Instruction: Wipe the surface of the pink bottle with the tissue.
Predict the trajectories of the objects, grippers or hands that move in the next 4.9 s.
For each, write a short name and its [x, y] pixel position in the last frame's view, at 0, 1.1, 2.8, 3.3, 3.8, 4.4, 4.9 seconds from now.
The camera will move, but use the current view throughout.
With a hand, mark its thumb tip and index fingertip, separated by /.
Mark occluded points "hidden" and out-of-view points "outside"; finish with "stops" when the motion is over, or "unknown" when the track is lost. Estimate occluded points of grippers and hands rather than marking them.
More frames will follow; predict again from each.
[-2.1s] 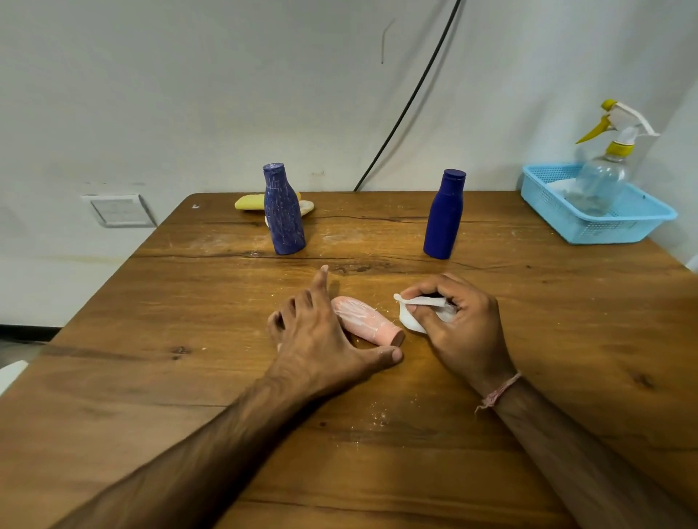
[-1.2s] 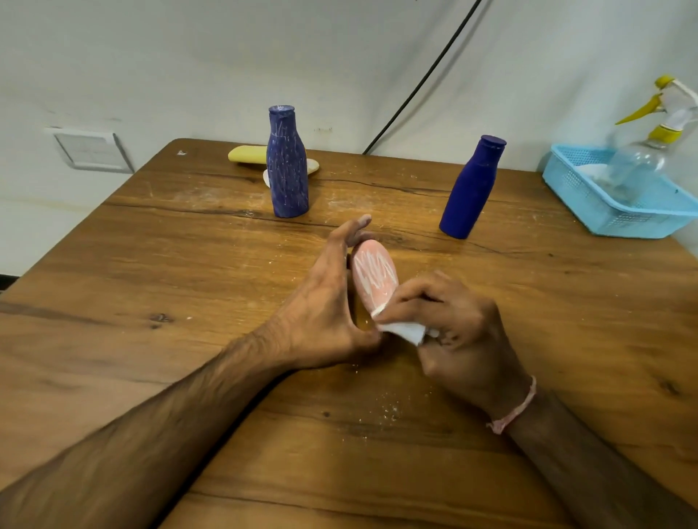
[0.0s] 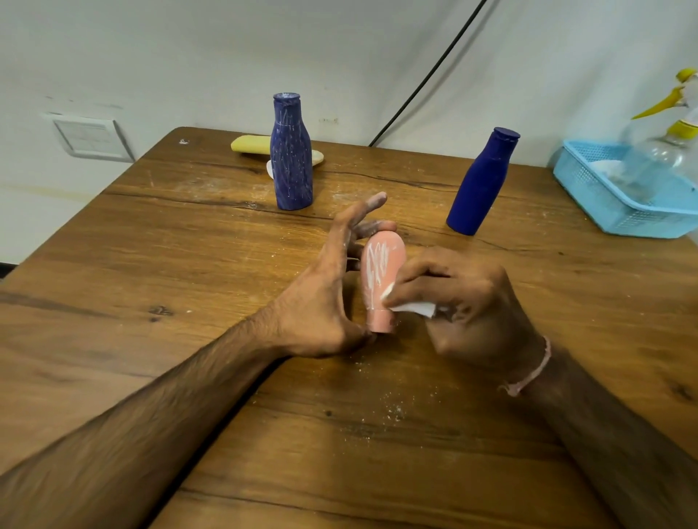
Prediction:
pink bottle: [381, 277] [380, 262] [371, 268] [370, 263] [373, 263] [368, 262] [370, 267]
white tissue: [410, 308] [429, 282] hidden [414, 280] [417, 268] [395, 299] [399, 282]
left hand: [380, 327]/[371, 199] [395, 314]/[363, 218] [378, 323]/[381, 233] [389, 316]/[372, 237] [397, 317]/[376, 231] [406, 327]/[367, 211] [400, 330]/[363, 207]
right hand: [411, 295]/[393, 288] [410, 276]/[405, 258] unknown

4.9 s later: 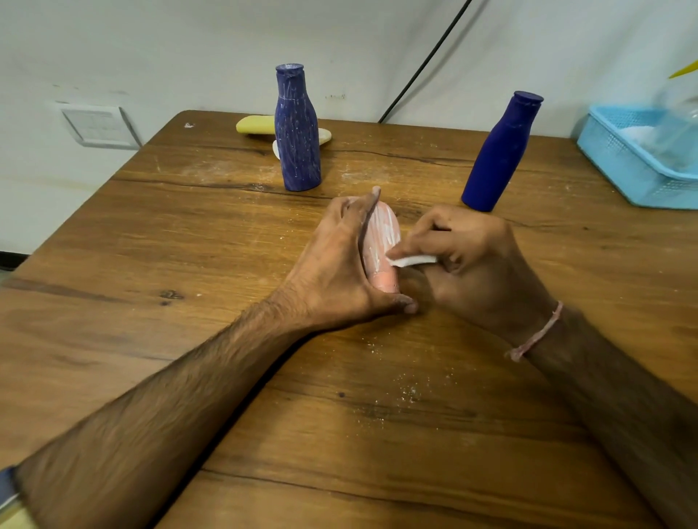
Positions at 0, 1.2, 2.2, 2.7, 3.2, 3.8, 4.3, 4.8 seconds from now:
pink bottle: [382, 247] [381, 240] [377, 260] [373, 251] [374, 251] [373, 243] [377, 252] [359, 259]
white tissue: [412, 261] [402, 282] [384, 229] [405, 257] [408, 236] [410, 276] [401, 277] [398, 267]
left hand: [414, 310]/[373, 183] [408, 320]/[372, 164] [407, 318]/[374, 160] [411, 321]/[377, 169] [413, 326]/[391, 185] [415, 316]/[382, 188] [414, 324]/[392, 190] [354, 249]/[375, 195]
right hand: [405, 273]/[393, 257] [405, 273]/[394, 257] [390, 241]/[373, 225] [419, 259]/[392, 235] [402, 234]/[392, 211] [406, 268]/[393, 249] [405, 271]/[386, 254] [404, 258]/[390, 232]

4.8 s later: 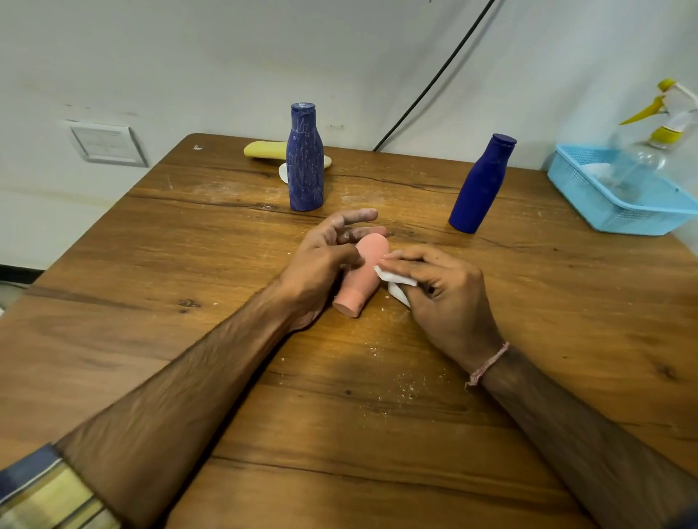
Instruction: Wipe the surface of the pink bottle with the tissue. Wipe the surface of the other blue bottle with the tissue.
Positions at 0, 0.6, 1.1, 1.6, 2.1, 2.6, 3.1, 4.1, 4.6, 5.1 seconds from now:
pink bottle: [362, 273] [372, 254] [444, 194] [448, 196] [441, 191] stops
blue bottle: [304, 159] [304, 159] [304, 159] [304, 159] [304, 159] [321, 150] [400, 250] [397, 245] [389, 245] [389, 242]
white tissue: [396, 280] [409, 272] [451, 258] [457, 258] [453, 260] [449, 258] [448, 256] [429, 261] [425, 261] [460, 246]
left hand: [357, 264]/[375, 217] [364, 233]/[357, 191] [435, 192]/[451, 144] [437, 196]/[445, 148] [312, 126]/[284, 100] [347, 162]/[334, 133] [405, 263]/[405, 226] [405, 259]/[399, 220] [407, 257]/[401, 218] [411, 234]/[384, 181]
right hand: [401, 273]/[389, 250] [411, 258]/[408, 235] [457, 248]/[463, 231] [456, 241]/[464, 228] [445, 246]/[457, 234] [434, 249]/[442, 228] [447, 246]/[447, 222] [438, 251]/[434, 232] [437, 248]/[431, 228] [461, 231]/[463, 207]

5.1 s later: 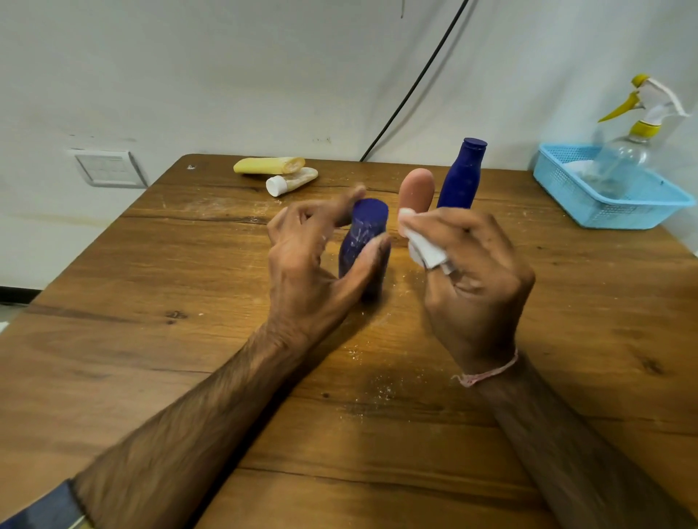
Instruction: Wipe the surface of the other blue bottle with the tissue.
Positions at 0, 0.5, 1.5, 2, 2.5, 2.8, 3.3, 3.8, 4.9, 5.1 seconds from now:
blue bottle: [362, 248] [366, 255] [355, 257] [350, 251] [349, 251] [352, 258] [357, 258] [367, 263] [372, 267] [374, 275]
white tissue: [425, 248] [417, 234] [361, 228] [368, 275] [378, 313] [357, 253] [367, 253] [368, 215] [388, 239] [352, 209]
left hand: [377, 239]/[350, 189] [375, 266]/[361, 187] [361, 258]/[347, 182] [347, 260]/[324, 185] [343, 259]/[322, 193] [346, 262]/[331, 191] [347, 268]/[337, 196] [360, 275]/[353, 201] [363, 278]/[351, 201] [359, 279]/[349, 208]
right hand: [426, 234]/[424, 211] [417, 220]/[414, 197] [378, 245]/[366, 223] [386, 287]/[367, 269] [391, 317]/[373, 301] [371, 266]/[357, 241] [382, 266]/[363, 241] [382, 224]/[364, 196] [390, 232]/[372, 206] [369, 212]/[343, 195]

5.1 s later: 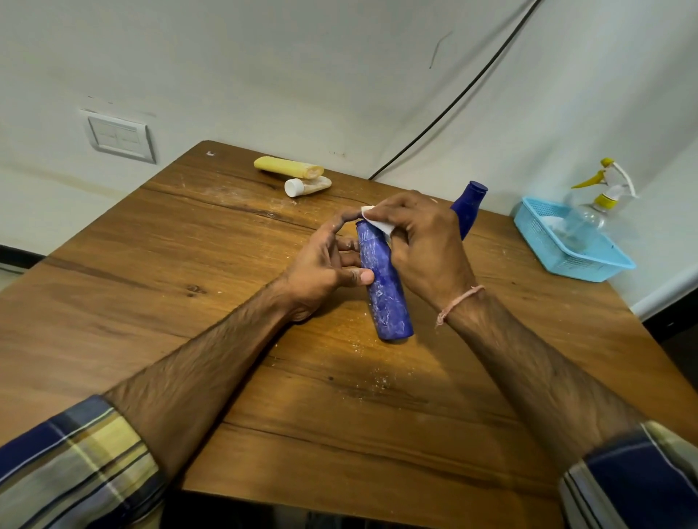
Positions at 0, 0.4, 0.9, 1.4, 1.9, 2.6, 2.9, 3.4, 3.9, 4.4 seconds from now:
blue bottle: [384, 281] [377, 273] [388, 280] [389, 280] [385, 271] [382, 273] [383, 275] [386, 270] [383, 271] [377, 269]
white tissue: [378, 221] [403, 313] [413, 293] [397, 234] [402, 243] [388, 261] [390, 267] [402, 289] [413, 307] [390, 331]
left hand: [372, 283]/[371, 220] [367, 276]/[368, 215] [389, 282]/[386, 216] [392, 276]/[386, 214] [389, 270]/[385, 204] [389, 270]/[383, 203] [385, 287]/[383, 204] [378, 287]/[380, 208] [370, 290]/[373, 215] [380, 290]/[368, 216]
right hand: [392, 227]/[374, 209] [418, 327]/[398, 304] [425, 300]/[411, 274] [398, 256]/[392, 231] [411, 256]/[408, 230] [398, 269]/[396, 242] [399, 280]/[394, 252] [411, 293]/[400, 272] [425, 315]/[407, 297] [404, 334]/[388, 317]

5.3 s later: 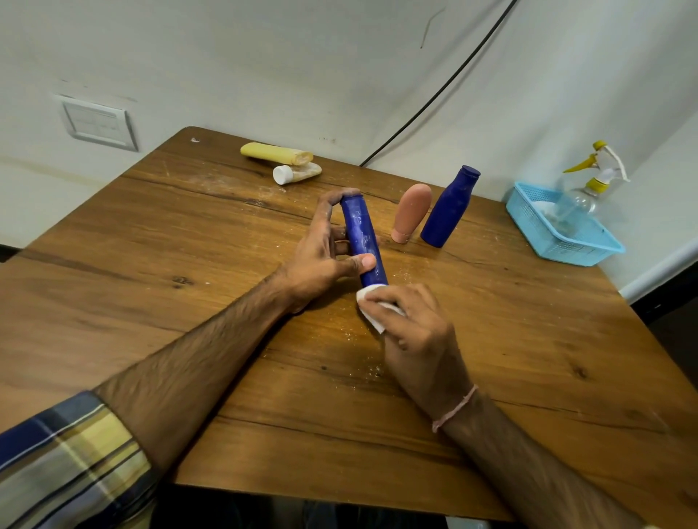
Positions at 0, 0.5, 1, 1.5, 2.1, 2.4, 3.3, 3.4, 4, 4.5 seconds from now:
blue bottle: [363, 247] [360, 246] [362, 257] [369, 257] [371, 257] [372, 257] [371, 249] [372, 246] [368, 240] [373, 189]
white tissue: [375, 307] [378, 298] [372, 264] [367, 239] [365, 233] [359, 198] [373, 228] [400, 222] [409, 240] [391, 260]
left hand: [376, 266]/[354, 199] [367, 262]/[350, 196] [355, 275]/[356, 191] [370, 283]/[358, 185] [377, 280]/[357, 180] [379, 281]/[365, 179] [376, 278]/[353, 171] [373, 280]/[360, 184] [376, 270]/[359, 200] [391, 202]/[365, 159]
right hand: [383, 317]/[371, 294] [387, 316]/[375, 295] [383, 278]/[368, 250] [380, 254]/[369, 233] [379, 266]/[370, 241] [378, 226]/[369, 201] [393, 235]/[384, 215] [407, 222]/[399, 200] [414, 232]/[398, 216] [389, 255]/[387, 239]

